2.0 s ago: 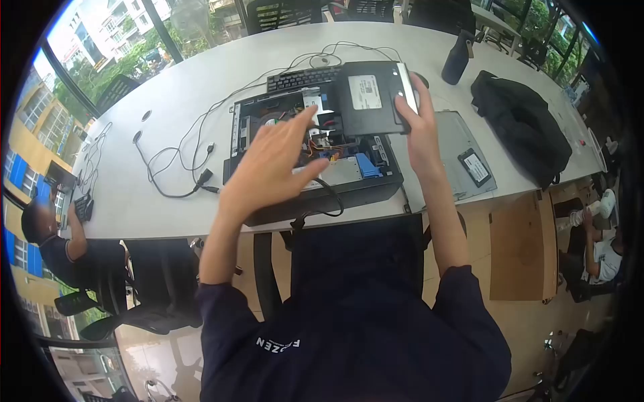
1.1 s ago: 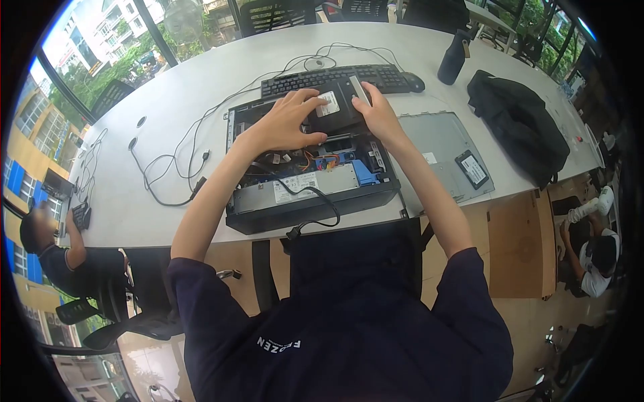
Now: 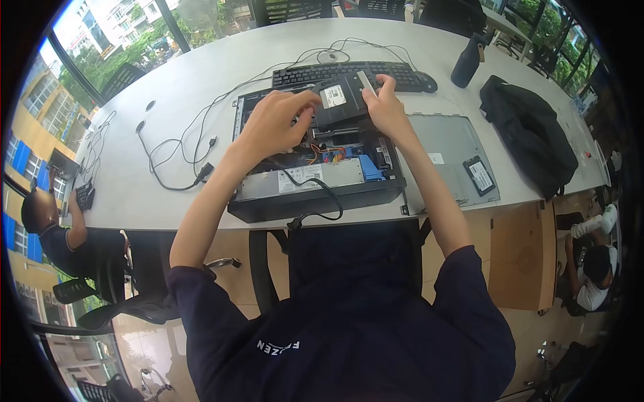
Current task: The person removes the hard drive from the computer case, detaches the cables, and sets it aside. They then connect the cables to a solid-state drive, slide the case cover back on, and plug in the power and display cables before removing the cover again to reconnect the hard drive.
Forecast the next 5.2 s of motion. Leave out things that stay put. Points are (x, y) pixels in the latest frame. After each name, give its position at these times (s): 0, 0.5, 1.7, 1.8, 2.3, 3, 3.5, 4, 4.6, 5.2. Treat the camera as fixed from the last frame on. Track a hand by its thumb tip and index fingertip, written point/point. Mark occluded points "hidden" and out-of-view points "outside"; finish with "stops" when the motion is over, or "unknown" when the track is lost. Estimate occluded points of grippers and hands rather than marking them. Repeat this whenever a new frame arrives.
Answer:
left hand: (311, 116)/(317, 107) (336, 122)/(338, 92) (327, 127)/(326, 102) (327, 129)/(327, 106) (322, 109)/(312, 89) (320, 131)/(317, 98) (323, 133)/(321, 100) (320, 131)/(322, 98) (310, 106)/(316, 86) (304, 198)/(323, 175)
right hand: (366, 89)/(380, 78) (364, 90)/(380, 79) (355, 104)/(358, 89) (355, 107)/(357, 97) (361, 105)/(359, 96) (358, 105)/(368, 87) (357, 110)/(373, 87) (368, 93)/(372, 89) (348, 90)/(356, 85) (350, 95)/(357, 88)

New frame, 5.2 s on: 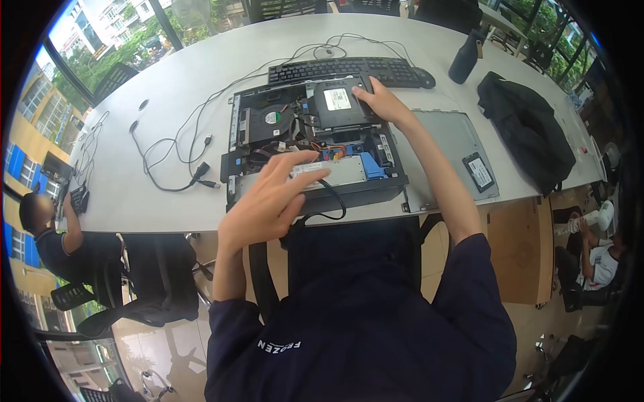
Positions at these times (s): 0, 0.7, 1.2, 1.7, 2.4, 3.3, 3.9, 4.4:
black Lexar solid-state drive: (479, 172) (477, 169) (434, 172) (400, 203) (394, 228) (391, 221) stops
black SATA data cable: (326, 185) (315, 185) (311, 177) (316, 181) (317, 189) stops
left hand: (306, 198)/(325, 173) (348, 247)/(345, 216) (323, 209)/(338, 214) (362, 234)/(338, 231) (375, 256)/(345, 241) (369, 256)/(348, 245) (367, 252)/(353, 245) (365, 247)/(369, 241)
right hand: (350, 91)/(355, 84) (470, 171)/(484, 156) (466, 167)/(424, 151) (404, 194)/(406, 163) (397, 223)/(392, 181) (393, 219)/(395, 187) (388, 212)/(384, 182) (390, 210)/(388, 185)

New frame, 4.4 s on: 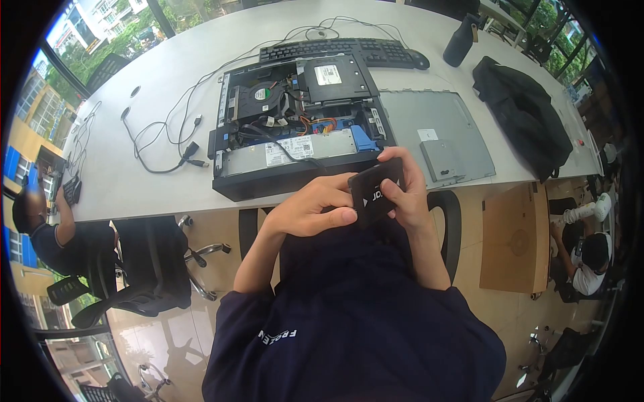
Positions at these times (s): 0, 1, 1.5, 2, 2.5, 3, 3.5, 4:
black Lexar solid-state drive: (377, 191) (378, 190) (381, 194) (384, 185) (379, 187) (378, 183) (376, 177) (380, 176)
black SATA data cable: (304, 160) (304, 159) (304, 155) (313, 174) (310, 169) (310, 164) (312, 190) (313, 185)
left hand: (355, 219)/(360, 215) (356, 220)/(362, 215) (360, 230)/(352, 224) (297, 143)/(291, 125) (280, 143)/(285, 119) (261, 139)/(263, 105) (335, 125)/(317, 118) (332, 137)/(314, 114)

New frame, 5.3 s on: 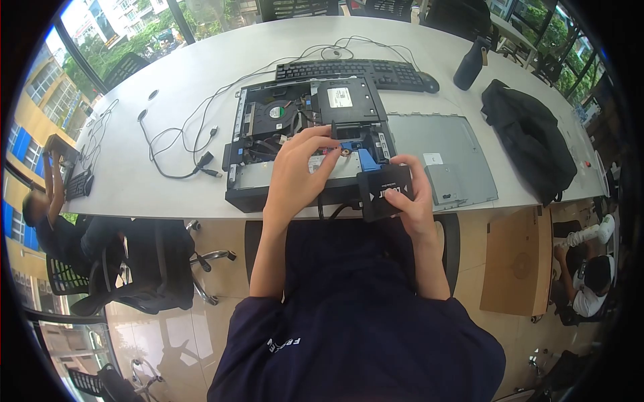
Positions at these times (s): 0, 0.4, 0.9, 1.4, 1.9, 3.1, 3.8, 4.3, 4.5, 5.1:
black Lexar solid-state drive: (385, 192) (415, 177) (414, 179) (411, 181) (411, 180) (401, 183) (395, 186) (394, 187) (394, 184) (341, 108)
black SATA data cable: (320, 205) (342, 200) hidden hidden hidden hidden hidden hidden hidden (293, 147)
multicolored SATA power cable: (336, 150) (353, 148) (372, 164) (368, 163) (366, 165) (361, 170) (357, 172) (354, 175) (355, 174) (316, 154)
left hand: (336, 153)/(335, 143) (355, 159)/(355, 141) (365, 166)/(377, 152) (360, 165)/(375, 146) (363, 166)/(372, 152) (364, 163)/(368, 152) (348, 171)/(366, 153) (346, 183)/(366, 162) (349, 176)/(365, 157) (316, 191)/(324, 141)
right hand: (385, 190)/(394, 160) (413, 175)/(427, 148) (414, 179)/(426, 155) (413, 177)/(424, 157) (414, 178)/(426, 159) (401, 183)/(419, 165) (392, 186)/(413, 171) (390, 188)/(412, 173) (390, 186)/(412, 168) (350, 114)/(361, 84)

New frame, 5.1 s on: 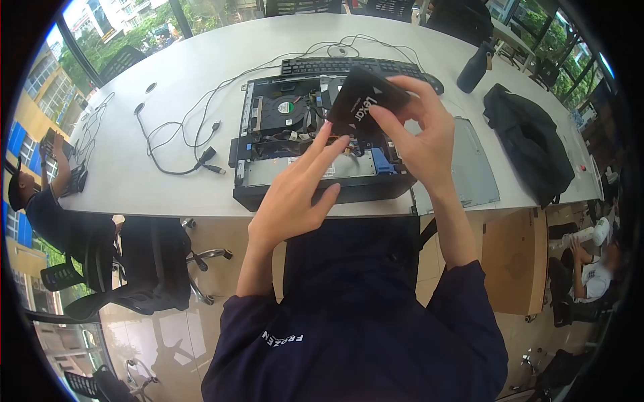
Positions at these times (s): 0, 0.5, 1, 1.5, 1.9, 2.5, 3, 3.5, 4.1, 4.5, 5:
black Lexar solid-state drive: (366, 106) (339, 92) (306, 95) (306, 97) (277, 138) (269, 155) (266, 156) (259, 156) (268, 156) hidden hidden
black SATA data cable: (314, 143) (295, 144) (282, 141) (283, 135) (276, 139) (267, 145) (264, 145) (260, 144) (265, 141) (276, 139) (276, 139)
multicolored SATA power cable: (350, 151) (335, 142) (319, 141) (317, 135) hidden hidden hidden hidden (319, 146) (320, 144) (336, 145)
left hand: (333, 190)/(345, 138) (328, 182)/(314, 121) (276, 157)/(260, 119) (309, 164)/(306, 149) (262, 155)/(260, 157) (230, 140)/(216, 119) (246, 141)/(241, 121) (248, 142)/(244, 123) (259, 152)/(251, 129) stops
right hand: (375, 112)/(387, 82) (347, 90)/(353, 63) (326, 111)/(323, 86) (328, 107)/(333, 93) (310, 139)/(310, 124) (290, 157)/(293, 148) (284, 157)/(288, 152) (272, 156)/(276, 154) (285, 154)/(284, 151) (320, 131)/(312, 127) (348, 140)/(344, 138)

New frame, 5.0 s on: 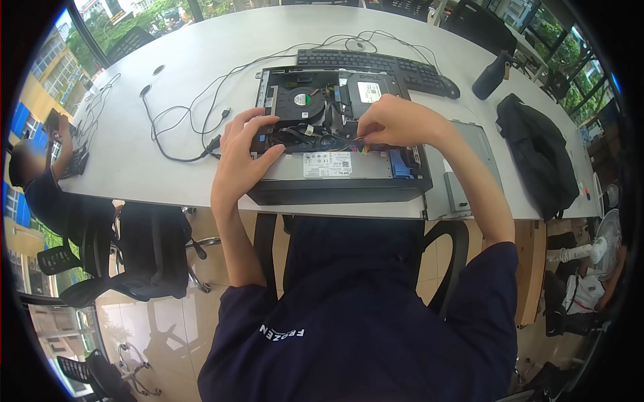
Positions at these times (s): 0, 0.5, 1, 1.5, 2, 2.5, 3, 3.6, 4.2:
gray metal case cover: (461, 169) (461, 169) (461, 169) (461, 169) (461, 169) (461, 169) (461, 169) (452, 169) (465, 190)
left hand: (279, 147)/(274, 121) (330, 161)/(329, 145) (315, 157)/(324, 145) (319, 157)/(328, 146) (330, 160)/(330, 149) (330, 160)/(330, 149) (326, 159)/(331, 144) (426, 248)/(432, 205) (426, 237)/(429, 221)
right hand: (369, 140)/(364, 137) (368, 136)/(368, 137) (359, 138)/(360, 140) (352, 140)/(360, 136) (330, 130)/(325, 115) (326, 139)/(321, 126) (398, 130)/(388, 93) (480, 171)/(494, 160) (504, 195)/(503, 181)

